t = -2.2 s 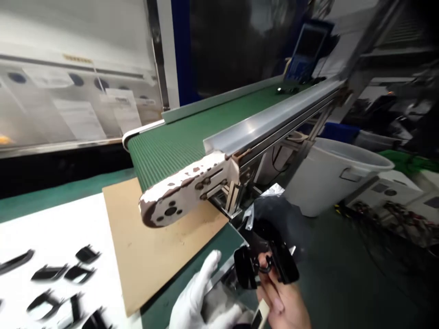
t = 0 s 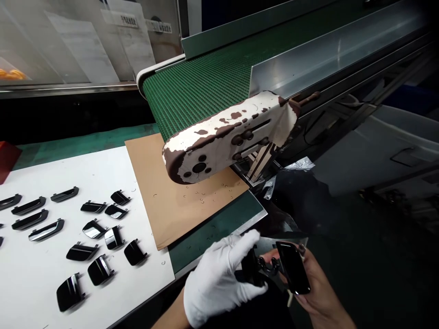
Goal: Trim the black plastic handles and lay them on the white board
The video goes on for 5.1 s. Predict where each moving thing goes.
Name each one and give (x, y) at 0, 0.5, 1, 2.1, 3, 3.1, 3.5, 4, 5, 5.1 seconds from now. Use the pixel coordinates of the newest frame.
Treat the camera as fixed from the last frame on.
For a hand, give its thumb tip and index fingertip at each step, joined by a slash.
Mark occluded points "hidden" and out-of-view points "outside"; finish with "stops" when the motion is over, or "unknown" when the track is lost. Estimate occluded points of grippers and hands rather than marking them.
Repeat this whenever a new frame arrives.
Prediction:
glossy black plastic handle: (250, 266) (259, 292) (264, 295) (188, 215) stops
glossy black plastic handle: (293, 268) (293, 271) (296, 271) (274, 253) (251, 252) (250, 254) (251, 266) (278, 270) (263, 254) (265, 253)
black plastic sprue: (272, 267) (277, 280) (280, 280) (292, 254) (264, 248) (263, 250) (263, 257) hidden hidden hidden
cream-handled trimming knife: (292, 294) (273, 317) (269, 323) (297, 281) (294, 264) (291, 257) (286, 256) (297, 256) (330, 207) (325, 202)
left hand: (267, 287)/(262, 232) (285, 311)/(259, 254) (289, 313)/(268, 257) (199, 219)/(193, 201) (260, 262)/(264, 228) (256, 263)/(264, 230) (250, 269)/(255, 242) (266, 262)/(289, 250) (271, 265)/(267, 232) (278, 264)/(271, 227)
right hand: (278, 262)/(275, 254) (269, 266)/(264, 278) (281, 270)/(268, 273) (287, 252)/(280, 255) (270, 245)/(262, 242) (266, 247)/(261, 248) (268, 248)/(262, 256) (288, 259)/(277, 263) (321, 205)/(328, 203) (319, 197)/(317, 196)

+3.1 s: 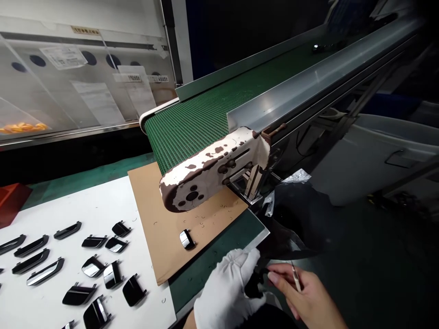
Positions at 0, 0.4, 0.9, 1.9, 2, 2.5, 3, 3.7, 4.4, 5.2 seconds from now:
glossy black plastic handle: (254, 281) (257, 297) (284, 298) (269, 281) (268, 279) (272, 289) (276, 295) (275, 292) (274, 288) (267, 280)
black plastic sprue: (267, 275) (269, 284) hidden hidden hidden hidden hidden hidden hidden hidden
cream-handled trimming knife: (297, 281) (292, 281) (303, 279) (330, 220) (324, 216) (304, 275) (288, 272) (319, 282) (320, 281) hidden
left hand: (261, 291)/(263, 253) (258, 301)/(257, 267) (273, 290)/(291, 273) (280, 293)/(271, 254) (284, 291)/(271, 249) (302, 318)/(269, 250) (313, 324)/(281, 254) (309, 323)/(279, 258) (304, 313)/(272, 254) outside/(274, 250)
right hand: (268, 272)/(266, 274) (272, 273)/(268, 283) (293, 284)/(284, 291) (319, 219)/(327, 216) (315, 211)/(315, 210) outside/(297, 291) outside/(279, 279) outside/(277, 281) outside/(285, 293) (308, 259)/(291, 262)

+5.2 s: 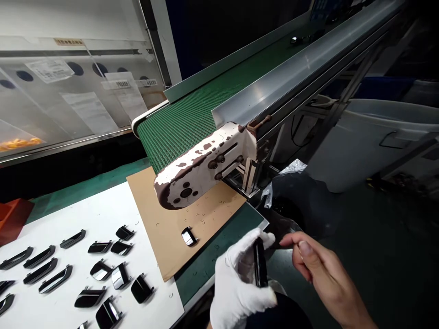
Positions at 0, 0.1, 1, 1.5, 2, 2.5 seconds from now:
glossy black plastic handle: (260, 263) (259, 264) (253, 258) (252, 262) (243, 276) (249, 285)
cream-handled trimming knife: hidden hidden (295, 265) (289, 282) (273, 269) (259, 259)
left hand: (291, 314)/(267, 236) (292, 313)/(269, 237) (266, 268)/(248, 229) (264, 270)/(247, 232) (275, 288)/(252, 246) (281, 304)/(252, 242)
right hand: (300, 241)/(286, 246) (294, 247)/(283, 247) (272, 286)/(266, 250) (262, 296)/(252, 249) (263, 319)/(258, 263) outside/(255, 262)

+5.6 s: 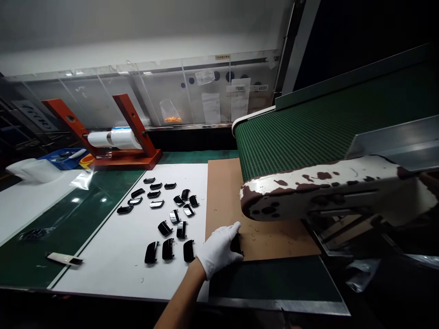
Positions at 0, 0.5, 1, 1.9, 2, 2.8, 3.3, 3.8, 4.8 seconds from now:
glossy black plastic handle: (235, 243) (258, 293) (265, 316) outside outside outside outside outside outside
left hand: (241, 261)/(242, 225) (270, 323)/(263, 254) outside/(272, 263) outside/(285, 285) outside/(287, 286) outside/(286, 282) outside/(283, 282) outside/(278, 272) outside/(268, 257)

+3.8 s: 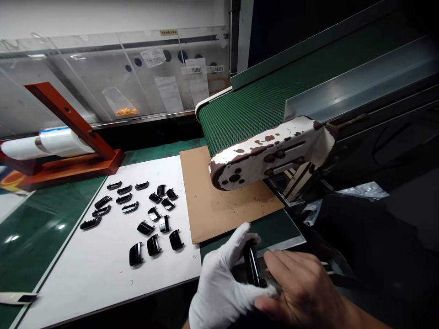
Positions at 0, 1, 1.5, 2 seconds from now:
glossy black plastic handle: (252, 263) (251, 252) (249, 259) (242, 252)
left hand: (279, 295)/(249, 225) (276, 286)/(240, 217) (274, 299)/(238, 219) (268, 286)/(234, 214)

